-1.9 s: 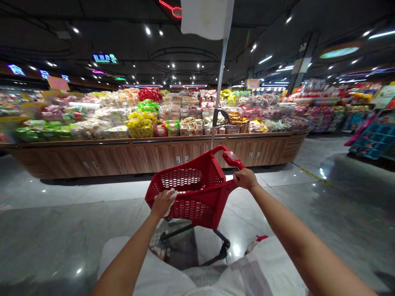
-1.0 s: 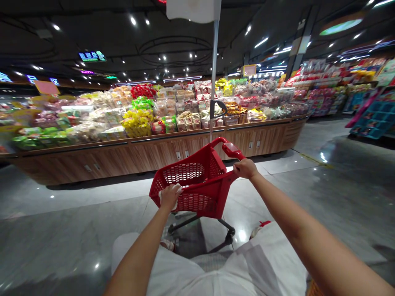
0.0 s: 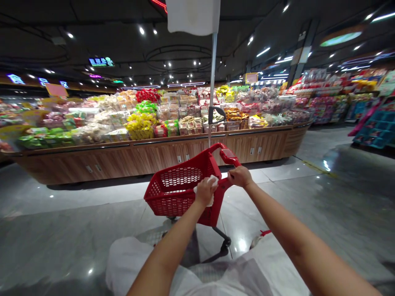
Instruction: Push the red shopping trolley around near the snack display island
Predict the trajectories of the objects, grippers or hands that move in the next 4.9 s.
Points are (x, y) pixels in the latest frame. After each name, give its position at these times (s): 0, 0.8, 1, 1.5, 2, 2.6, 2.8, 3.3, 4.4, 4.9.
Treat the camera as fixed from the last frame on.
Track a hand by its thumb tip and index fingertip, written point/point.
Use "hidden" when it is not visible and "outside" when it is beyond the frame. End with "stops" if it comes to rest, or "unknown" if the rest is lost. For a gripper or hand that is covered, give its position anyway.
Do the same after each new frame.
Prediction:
red shopping trolley with flag: (191, 193) (192, 193) (192, 193) (191, 193) (189, 193) (199, 186) (205, 183) (215, 183) (216, 185) (216, 187)
white wiping cloth: (210, 188) (196, 197) (214, 190) (175, 203) (189, 198) (176, 206) (196, 204) (190, 199) hidden (198, 206)
left hand: (215, 185)/(215, 180) (203, 187)/(203, 188) (219, 183)/(219, 182) (186, 195)/(186, 191) (192, 194)/(194, 189) (182, 198)/(183, 195) (200, 202)/(201, 199) (194, 201)/(196, 198) unknown
right hand: (229, 173)/(232, 178) (234, 173)/(237, 178) (233, 173)/(237, 178) (231, 173)/(234, 178) (230, 173)/(233, 177) (201, 189)/(201, 189) (197, 193)/(201, 200) (212, 199)/(219, 202) (215, 215)/(216, 212) (221, 219)/(221, 215)

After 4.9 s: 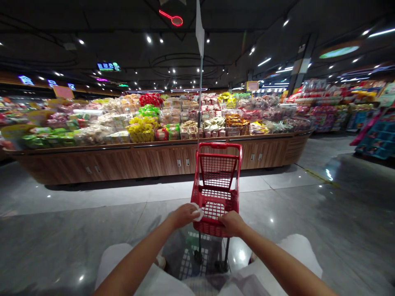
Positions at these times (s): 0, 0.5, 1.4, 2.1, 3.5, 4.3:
red shopping trolley with flag: (216, 193) (211, 183) (194, 195) (188, 198) (190, 196) (189, 199)
white wiping cloth: (197, 213) (205, 206) (186, 196) (189, 208) (202, 206) (162, 200)
left hand: (195, 216)/(200, 215) (216, 207)/(217, 207) (185, 194)/(190, 185) (193, 199)/(190, 201) (204, 210)/(209, 203) (166, 197)/(166, 196)
right hand: (220, 227)/(220, 223) (230, 204)/(226, 202) (218, 204)/(221, 214) (209, 209)/(209, 210) (212, 204)/(211, 208) (213, 205)/(214, 211)

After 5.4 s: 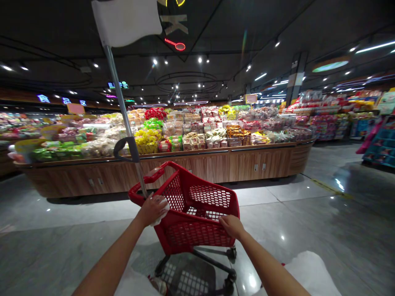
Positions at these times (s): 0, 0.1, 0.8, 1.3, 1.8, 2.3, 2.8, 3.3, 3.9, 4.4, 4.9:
red shopping trolley with flag: (194, 214) (194, 214) (195, 214) (193, 214) (193, 212) (195, 211) (198, 212) (198, 209) (213, 201) (221, 195) (220, 195)
white wiping cloth: (162, 211) (164, 213) (186, 218) (180, 220) (202, 222) (186, 217) (185, 218) (159, 201) (181, 192) (199, 184) (192, 184)
left hand: (165, 209)/(165, 206) (169, 209)/(168, 206) (189, 216)/(190, 216) (187, 218)/(187, 212) (206, 220)/(204, 218) (193, 217)/(191, 215) (189, 213)/(189, 213) (150, 202)/(158, 198) (183, 193)/(187, 190) (198, 181)/(201, 177) (197, 178)/(198, 182)
right hand: (219, 216)/(222, 226) (219, 216)/(221, 225) (221, 216)/(224, 225) (219, 216)/(222, 225) (220, 214)/(223, 223) (219, 214)/(222, 222) (227, 212)/(230, 222) (234, 204)/(236, 210) (187, 197)/(183, 189) (205, 198)/(208, 195) (225, 199)/(222, 197)

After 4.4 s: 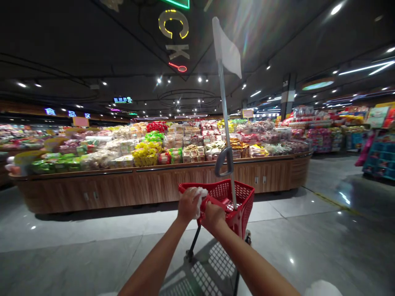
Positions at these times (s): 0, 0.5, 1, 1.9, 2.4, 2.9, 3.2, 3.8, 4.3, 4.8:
red shopping trolley with flag: (222, 210) (221, 210) (220, 210) (213, 212) (211, 211) (210, 213) (210, 209) (211, 212) stops
white wiping cloth: (199, 198) (193, 198) (206, 203) (195, 204) (196, 200) (189, 202) (195, 199) (201, 201) (180, 203) (178, 209)
left hand: (199, 195)/(202, 191) (197, 192)/(199, 196) (216, 197)/(214, 187) (214, 198)/(212, 202) (213, 205)/(216, 205) (202, 202)/(206, 197) (204, 198)/(206, 195) (213, 200)/(214, 199) (187, 197)/(187, 203) (189, 207)/(191, 208)
right hand: (205, 213)/(208, 210) (226, 214)/(223, 212) (228, 217)/(225, 214) (220, 216)/(217, 213) (219, 217)/(217, 211) (216, 203)/(216, 205) (220, 200)/(224, 209) (221, 203)/(224, 209) (223, 203)/(226, 210) (195, 206)/(197, 208)

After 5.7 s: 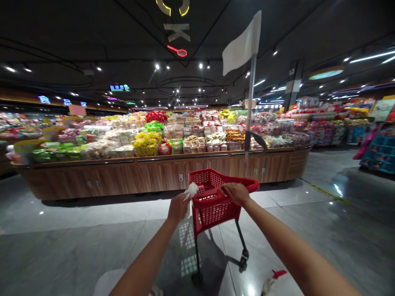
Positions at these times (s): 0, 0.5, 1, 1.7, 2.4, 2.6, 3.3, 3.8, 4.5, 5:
red shopping trolley with flag: (215, 200) (218, 196) (216, 202) (208, 208) (204, 211) (204, 212) (202, 208) (201, 208) (202, 210) (207, 209)
white wiping cloth: (191, 193) (208, 198) (213, 205) (207, 209) (205, 214) (184, 214) (195, 215) (216, 212) (180, 218) (204, 219)
left hand: (190, 196)/(193, 196) (214, 189)/(213, 198) (217, 199)/(217, 204) (205, 200)/(206, 197) (215, 211)/(216, 208) (199, 212)/(199, 211) (203, 209)/(203, 209) (221, 204)/(219, 201) (184, 215)/(185, 211) (209, 217)/(209, 209)
right hand: (225, 188)/(221, 188) (216, 196)/(214, 195) (229, 202)/(226, 204) (216, 206)/(217, 208) (225, 203)/(228, 209) (228, 202)/(231, 208) (229, 198)/(232, 203) (229, 198)/(231, 202) (230, 194)/(232, 197) (214, 210)/(213, 209)

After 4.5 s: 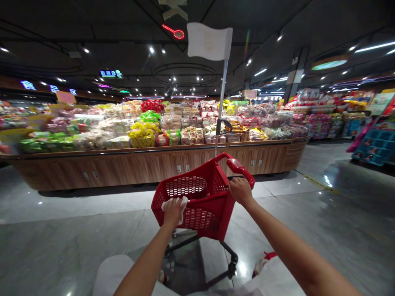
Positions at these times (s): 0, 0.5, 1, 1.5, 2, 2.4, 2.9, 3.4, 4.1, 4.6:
red shopping trolley with flag: (200, 200) (204, 198) (209, 199) (211, 196) (216, 196) (214, 193) (207, 193) (201, 195) (200, 194) (198, 193)
white wiping cloth: (178, 207) (202, 208) (189, 222) (193, 226) (186, 212) (192, 215) (202, 222) (196, 223) (202, 222) (194, 221)
left hand: (182, 204)/(183, 201) (207, 206)/(206, 199) (185, 227)/(193, 215) (194, 226)/(196, 218) (185, 215)/(190, 210) (190, 218)/(194, 211) (202, 222)/(203, 215) (195, 221)/(197, 215) (199, 223)/(206, 216) (208, 218)/(208, 214)
right hand: (228, 185)/(230, 187) (211, 200)/(210, 199) (220, 194)/(220, 196) (199, 211)/(198, 218) (218, 209)/(220, 216) (207, 229)/(207, 225) (200, 185)/(202, 188) (209, 204)/(207, 201) (214, 215)/(212, 215) (211, 216)/(207, 213)

